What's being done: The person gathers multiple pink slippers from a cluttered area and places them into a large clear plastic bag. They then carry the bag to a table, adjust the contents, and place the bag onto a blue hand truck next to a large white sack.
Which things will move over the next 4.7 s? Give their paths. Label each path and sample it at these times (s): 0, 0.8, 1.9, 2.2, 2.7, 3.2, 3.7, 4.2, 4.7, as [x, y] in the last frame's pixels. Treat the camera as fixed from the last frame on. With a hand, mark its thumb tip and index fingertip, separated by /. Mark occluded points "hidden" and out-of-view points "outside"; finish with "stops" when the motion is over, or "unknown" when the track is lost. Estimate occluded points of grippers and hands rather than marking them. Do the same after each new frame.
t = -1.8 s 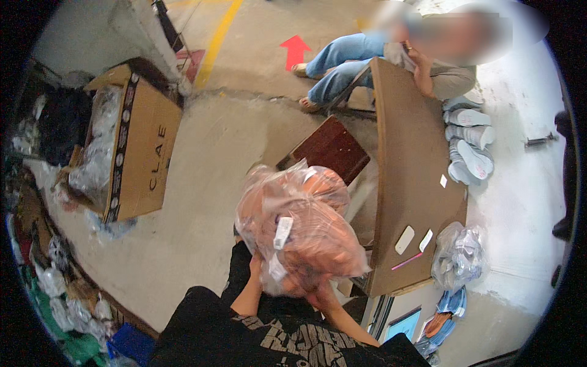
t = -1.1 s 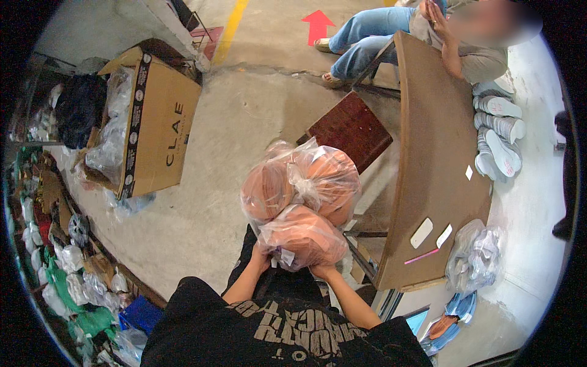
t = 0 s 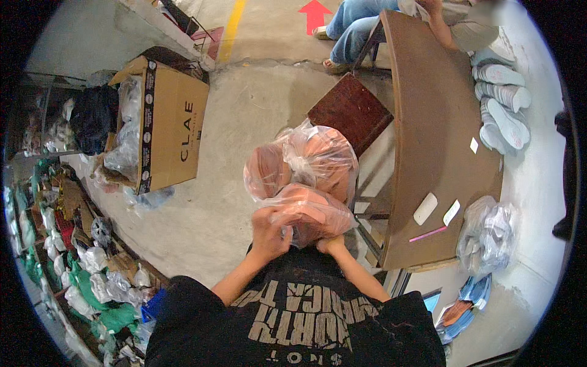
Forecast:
large clear plastic bag of pink slippers: [301, 183] [312, 181] [313, 179] [312, 180] [311, 180] [310, 179] [307, 176] [309, 176] [320, 188]
left hand: [287, 229]/[289, 214] [317, 227]/[335, 213] [326, 216]/[327, 208] [331, 219]/[331, 210] [338, 223]/[340, 212] [306, 229]/[302, 225] [309, 222]/[304, 219] [307, 215]/[303, 209] [310, 217]/[315, 217]
right hand: [316, 241]/[318, 219] [336, 229]/[339, 226] [334, 214]/[333, 216] [329, 221]/[332, 222] [310, 220]/[312, 218] [313, 217]/[316, 219] [314, 223]/[310, 218] [319, 225]/[314, 218] [319, 229]/[316, 232]

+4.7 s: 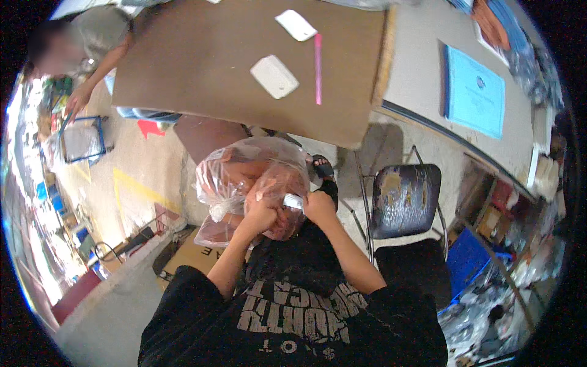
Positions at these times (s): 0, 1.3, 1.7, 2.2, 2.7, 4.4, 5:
large clear plastic bag of pink slippers: [254, 191] [243, 191] [240, 198] [244, 199] [241, 199] [254, 228] [254, 203]
left hand: [278, 211]/[283, 203] [225, 157]/[222, 151] [231, 176]/[230, 172] [240, 169]/[236, 163] [239, 163]/[235, 157] [239, 232]/[245, 227] [234, 223]/[240, 218]
right hand: [304, 198]/[310, 200] [261, 144]/[262, 141] [244, 151]/[243, 149] [238, 153]/[251, 153] [234, 155]/[243, 152] [280, 285]/[285, 275] [274, 251]/[282, 245]

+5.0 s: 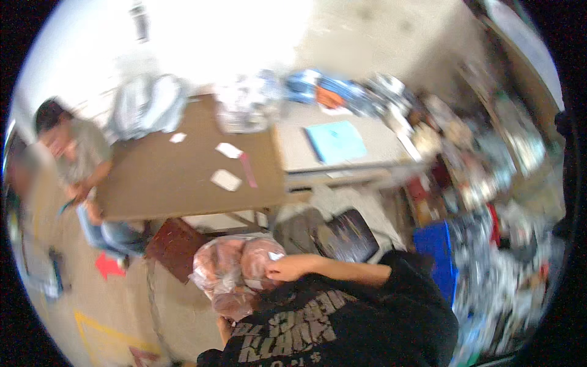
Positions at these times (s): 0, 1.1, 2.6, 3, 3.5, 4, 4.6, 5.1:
large clear plastic bag of pink slippers: [238, 272] [228, 282] [225, 288] stops
left hand: [226, 309]/[229, 307] [251, 309]/[252, 311] [247, 301]/[250, 304] [228, 299]/[226, 300] [224, 294]/[229, 296] [227, 310]/[226, 310] [239, 312]/[242, 313] [232, 305]/[239, 302]
right hand: [269, 278]/[272, 276] [245, 294]/[235, 303] [249, 290]/[229, 300] [251, 288]/[230, 297] [249, 289]/[226, 295] [239, 309]/[221, 308] [243, 311]/[226, 311] [254, 296]/[244, 301]

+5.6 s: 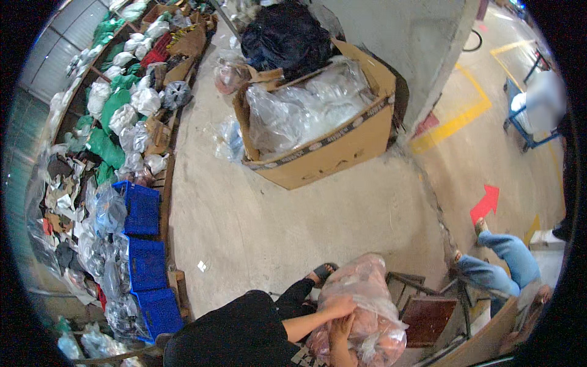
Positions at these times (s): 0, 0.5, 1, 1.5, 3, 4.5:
large clear plastic bag of pink slippers: [360, 314] [357, 321] [360, 332] [361, 331] [352, 323] [359, 298]
left hand: [356, 305]/[350, 303] [342, 303]/[342, 299] [322, 308]/[316, 303] [328, 309]/[321, 308] [368, 298]/[365, 289] [345, 254]/[337, 248]
right hand: [331, 311]/[338, 303] [324, 317]/[329, 307] [331, 337]/[342, 336] [338, 320]/[342, 318] [346, 355]/[338, 351] [378, 330]/[374, 331]

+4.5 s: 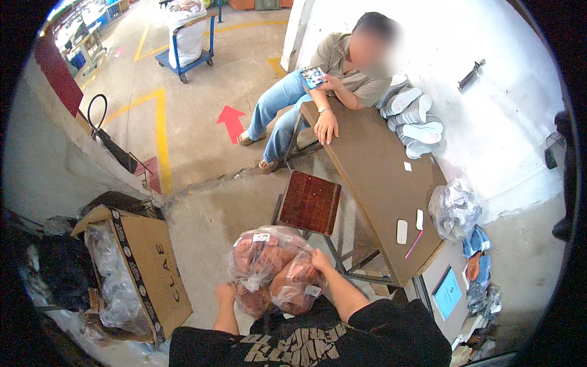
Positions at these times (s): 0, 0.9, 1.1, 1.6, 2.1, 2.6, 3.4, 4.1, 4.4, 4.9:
large clear plastic bag of pink slippers: [275, 270] [275, 253] [276, 253] [275, 251] [279, 249] [276, 250] [283, 265] [290, 277] [292, 277] [295, 269]
left hand: [234, 282]/[230, 287] [244, 278]/[241, 275] [265, 255]/[265, 248] unknown
right hand: [309, 250]/[314, 251] [307, 256]/[306, 253] [303, 259]/[302, 255] [308, 264]/[306, 263] [305, 262]/[305, 262] [312, 258]/[307, 256] [303, 286]/[295, 267] [325, 281]/[324, 267] [340, 287]/[343, 276] [348, 272]/[347, 274]

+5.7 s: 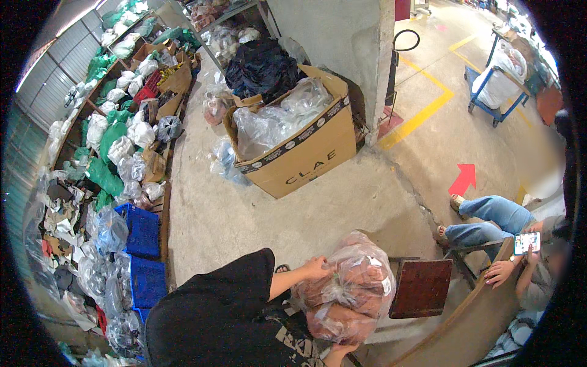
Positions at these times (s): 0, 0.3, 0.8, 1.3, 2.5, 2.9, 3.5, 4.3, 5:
large clear plastic bag of pink slippers: [348, 290] [352, 292] [343, 277] [340, 259] [362, 240] [360, 236] [366, 241] [366, 250] [348, 242]
left hand: [335, 272]/[327, 259] [344, 282]/[345, 256] [315, 252]/[312, 246] [297, 255]/[297, 252] [331, 193]/[330, 199] [333, 187]/[330, 196] [340, 194]/[342, 206] [343, 202]/[344, 208] [315, 197]/[312, 204]
right hand: [363, 340]/[359, 329] [359, 339]/[355, 328] [354, 320]/[349, 312] [373, 282]/[362, 280] [396, 280]/[387, 279] [393, 273]/[377, 276] [383, 280]/[385, 281] [397, 286]/[382, 283] [365, 274]/[349, 277]

